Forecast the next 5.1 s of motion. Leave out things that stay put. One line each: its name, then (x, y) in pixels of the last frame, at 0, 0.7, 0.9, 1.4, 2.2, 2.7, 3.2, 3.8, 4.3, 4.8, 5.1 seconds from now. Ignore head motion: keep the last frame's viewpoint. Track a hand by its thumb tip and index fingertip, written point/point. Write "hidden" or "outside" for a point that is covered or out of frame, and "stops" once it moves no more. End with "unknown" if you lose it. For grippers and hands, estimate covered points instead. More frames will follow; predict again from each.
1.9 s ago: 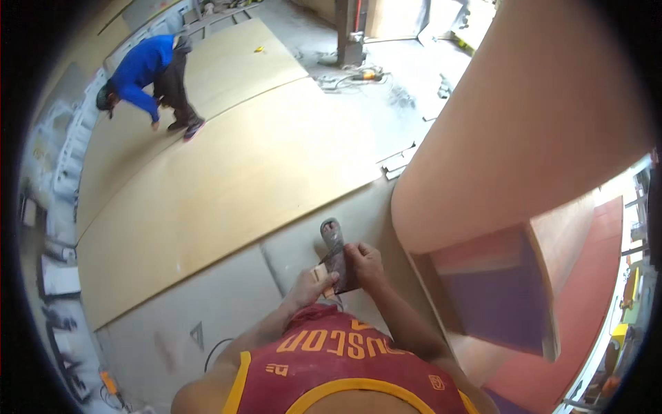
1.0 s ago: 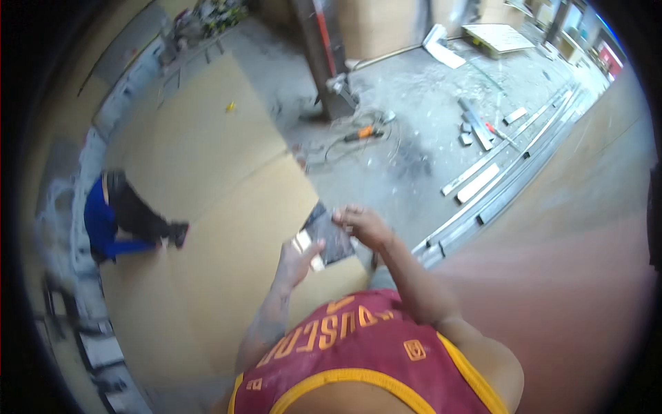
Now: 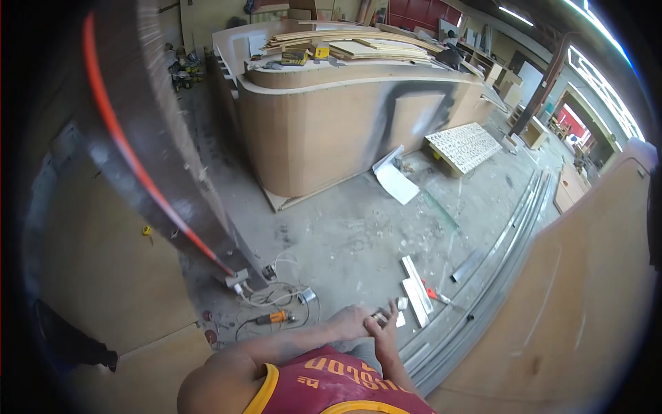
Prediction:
large dark blue putty scraper with wooden grip: (376, 319) (464, 176) (474, 158) (510, 154) (527, 139) (540, 139) (539, 130) (544, 131) (546, 133) (552, 138) (551, 138)
small gray putty scraper with wooden grip: (382, 317) (467, 176) (476, 161) (513, 158) (536, 150) (543, 152) (540, 138) (546, 136) (551, 139) (552, 144) (555, 143)
left hand: (377, 329)/(377, 315) (467, 185)/(468, 176) (478, 164)/(477, 159) (510, 156)/(514, 157) (526, 136)/(526, 138) (539, 136)/(539, 138) (540, 131)/(539, 131) (545, 132)/(543, 132) (546, 131)/(545, 133) (553, 137)/(552, 139) (551, 137)/(551, 138)
right hand: (364, 319)/(386, 299) (466, 174)/(471, 175) (475, 161)/(480, 164) (510, 152)/(516, 163) (538, 149)/(538, 150) (545, 152)/(545, 153) (541, 138)/(541, 138) (547, 136)/(547, 137) (551, 139)/(550, 139) (552, 143)/(551, 144) (555, 143)/(556, 143)

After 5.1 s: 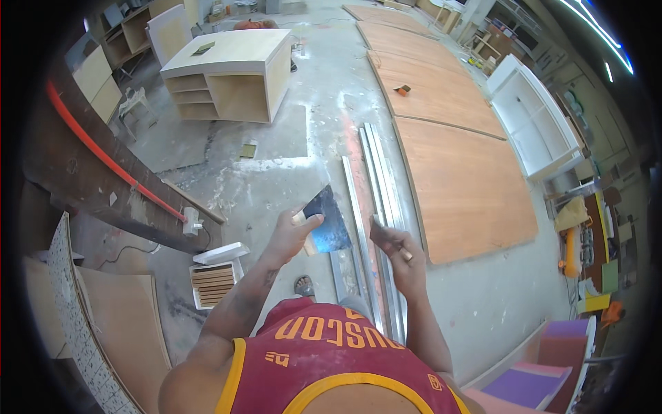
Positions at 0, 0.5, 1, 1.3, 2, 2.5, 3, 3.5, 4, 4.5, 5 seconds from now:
large dark blue putty scraper with wooden grip: (325, 223) (277, 130) (270, 76) (259, 69) (178, 65) (116, 96) (93, 120) (65, 153) (64, 164) (77, 135) (72, 130)
small gray putty scraper with wooden grip: (384, 236) (331, 122) (292, 81) (276, 75) (192, 75) (134, 87) (104, 114) (69, 143) (64, 149) (78, 131) (66, 134)
left hand: (322, 214)/(325, 209) (275, 122)/(274, 123) (259, 66)/(256, 71) (252, 60)/(252, 66) (172, 64)/(174, 68) (111, 98)/(115, 101) (91, 119)/(94, 122) (67, 147)/(68, 149) (62, 158)/(62, 168) (77, 132)/(79, 136) (75, 122)/(75, 124)
right hand: (386, 242)/(388, 228) (332, 111)/(328, 112) (278, 80)/(276, 86) (261, 75)/(252, 82) (182, 75)/(178, 82) (132, 84)/(130, 87) (102, 112)/(101, 114) (67, 141)/(67, 146) (65, 147)/(64, 149) (76, 133)/(79, 130) (66, 138)/(65, 134)

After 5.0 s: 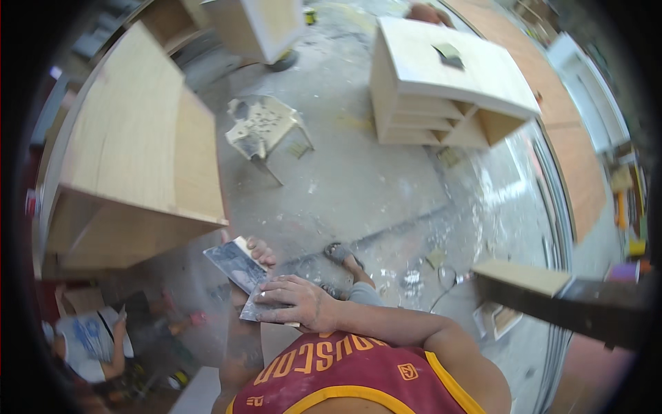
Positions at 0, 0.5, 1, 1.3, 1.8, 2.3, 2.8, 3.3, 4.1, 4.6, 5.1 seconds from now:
large dark blue putty scraper with wooden grip: (237, 265) (224, 266) (191, 321) (187, 338) (210, 330) (262, 323) (315, 312) (340, 367) outside outside (224, 404)
small gray putty scraper with wooden grip: (269, 307) (229, 304) (225, 348) (240, 326) (235, 323) (255, 323) (359, 281) (386, 342) (282, 402) (225, 409) (215, 363)
left hand: (220, 232)/(247, 243) (202, 249)/(226, 248) (156, 300)/(183, 302) (148, 321)/(170, 321) (187, 333)/(188, 302) (256, 327)/(255, 320) (329, 333)/(294, 262) (361, 398)/(283, 304) outside/(207, 391) outside (222, 413)/(233, 409)
right hand: (280, 319)/(259, 313) (248, 311)/(227, 310) (246, 352)/(229, 353) (236, 329)/(219, 328) (228, 319)/(224, 314) (267, 328)/(257, 323) (359, 282)/(334, 278) (385, 324)/(361, 346) (281, 391)/(251, 409) (228, 406)/(214, 410) (213, 364)/(211, 364)

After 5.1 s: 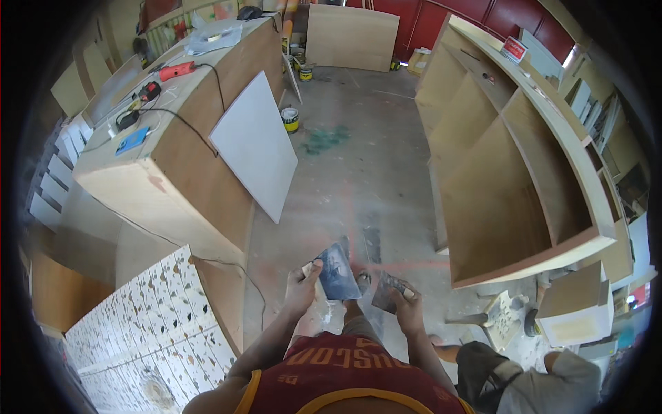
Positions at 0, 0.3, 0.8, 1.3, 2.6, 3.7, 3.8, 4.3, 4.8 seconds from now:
large dark blue putty scraper with wooden grip: (335, 273) (321, 220) (366, 153) (374, 86) (332, 131) (230, 154) (237, 153) (250, 125) (241, 133)
small gray putty scraper with wooden grip: (392, 293) (388, 226) (390, 144) (408, 98) (337, 86) (278, 100) (281, 98) (283, 80) (270, 89)
white rectangular panel: (257, 145) (257, 145) (257, 145) (257, 145) (257, 145) (253, 151) (258, 152) (271, 134) (262, 140)
left hand: (319, 259)/(320, 278) (305, 207)/(308, 221) (356, 147)/(355, 156) (374, 85)/(372, 91) (330, 129)/(333, 137) (231, 154)/(228, 156) (241, 155)/(238, 157) (254, 127)/(248, 132) (243, 134)/(240, 138)
right hand: (392, 290)/(388, 283) (391, 220)/(389, 220) (390, 140)/(388, 140) (407, 95)/(406, 97) (327, 77)/(327, 84) (266, 92)/(265, 95) (268, 92)/(269, 95) (271, 73)/(271, 81) (259, 81)/(259, 87)

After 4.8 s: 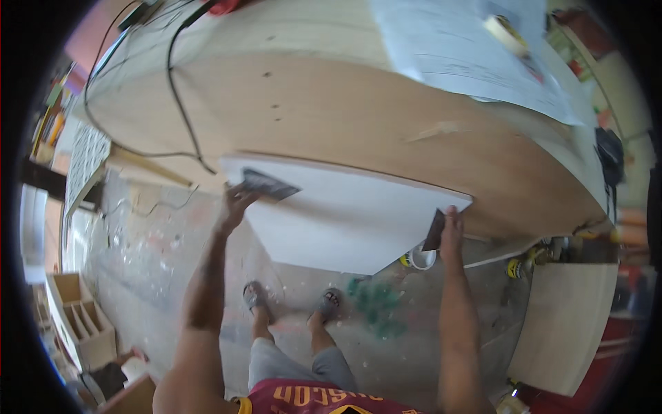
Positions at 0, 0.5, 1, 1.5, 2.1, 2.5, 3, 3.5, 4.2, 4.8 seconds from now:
large dark blue putty scraper with wooden grip: (268, 185) (241, 228) (224, 294) (239, 288) (249, 287) (253, 287) (252, 288) (250, 283) (255, 283) (249, 286)
small gray putty scraper with wooden grip: (434, 231) (428, 268) (348, 320) (313, 302) (272, 287) (271, 290) (266, 289) (264, 282) (268, 286) (257, 287)
left hand: (258, 190)/(259, 185) (236, 234)/(239, 233) (214, 298)/(222, 297) (237, 291)/(237, 294) (252, 290)/(255, 299) (259, 290)/(264, 295) (254, 288)/(258, 294) (255, 284)/(259, 292) (261, 285)/(264, 291) (251, 288)/(256, 294)
right hand: (452, 205)/(447, 204) (442, 251)/(443, 248) (355, 316)/(354, 307) (314, 296)/(317, 294) (272, 285)/(275, 282) (272, 285)/(275, 284) (263, 287)/(268, 286) (262, 283)/(267, 281) (262, 282)/(267, 284) (250, 286)/(259, 283)

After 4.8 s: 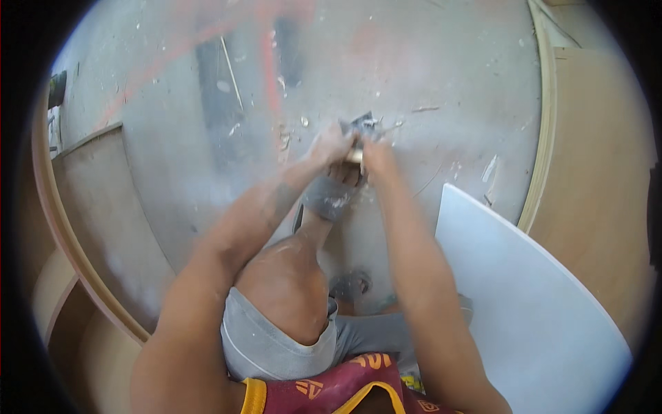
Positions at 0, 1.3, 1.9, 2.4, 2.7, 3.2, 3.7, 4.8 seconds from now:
large dark blue putty scraper with wooden grip: (361, 126) (376, 136) stops
small gray putty scraper with wooden grip: (363, 142) (362, 148) (357, 136) (384, 166) (382, 162) (352, 138) (378, 145) (359, 119)
left hand: (357, 131)/(342, 139) (356, 141)/(340, 150) (358, 127)/(338, 133) (384, 148)/(374, 150) (378, 141)/(369, 146) (347, 128)/(337, 132) (375, 121)/(359, 123) (353, 109)/(341, 115)
right hand: (362, 127)/(369, 137) (355, 149)/(362, 151) (357, 126)/(354, 140) (388, 148)/(391, 157) (378, 150)/(383, 152) (354, 123)/(355, 136) (383, 136)/(396, 141) (357, 112)/(362, 127)

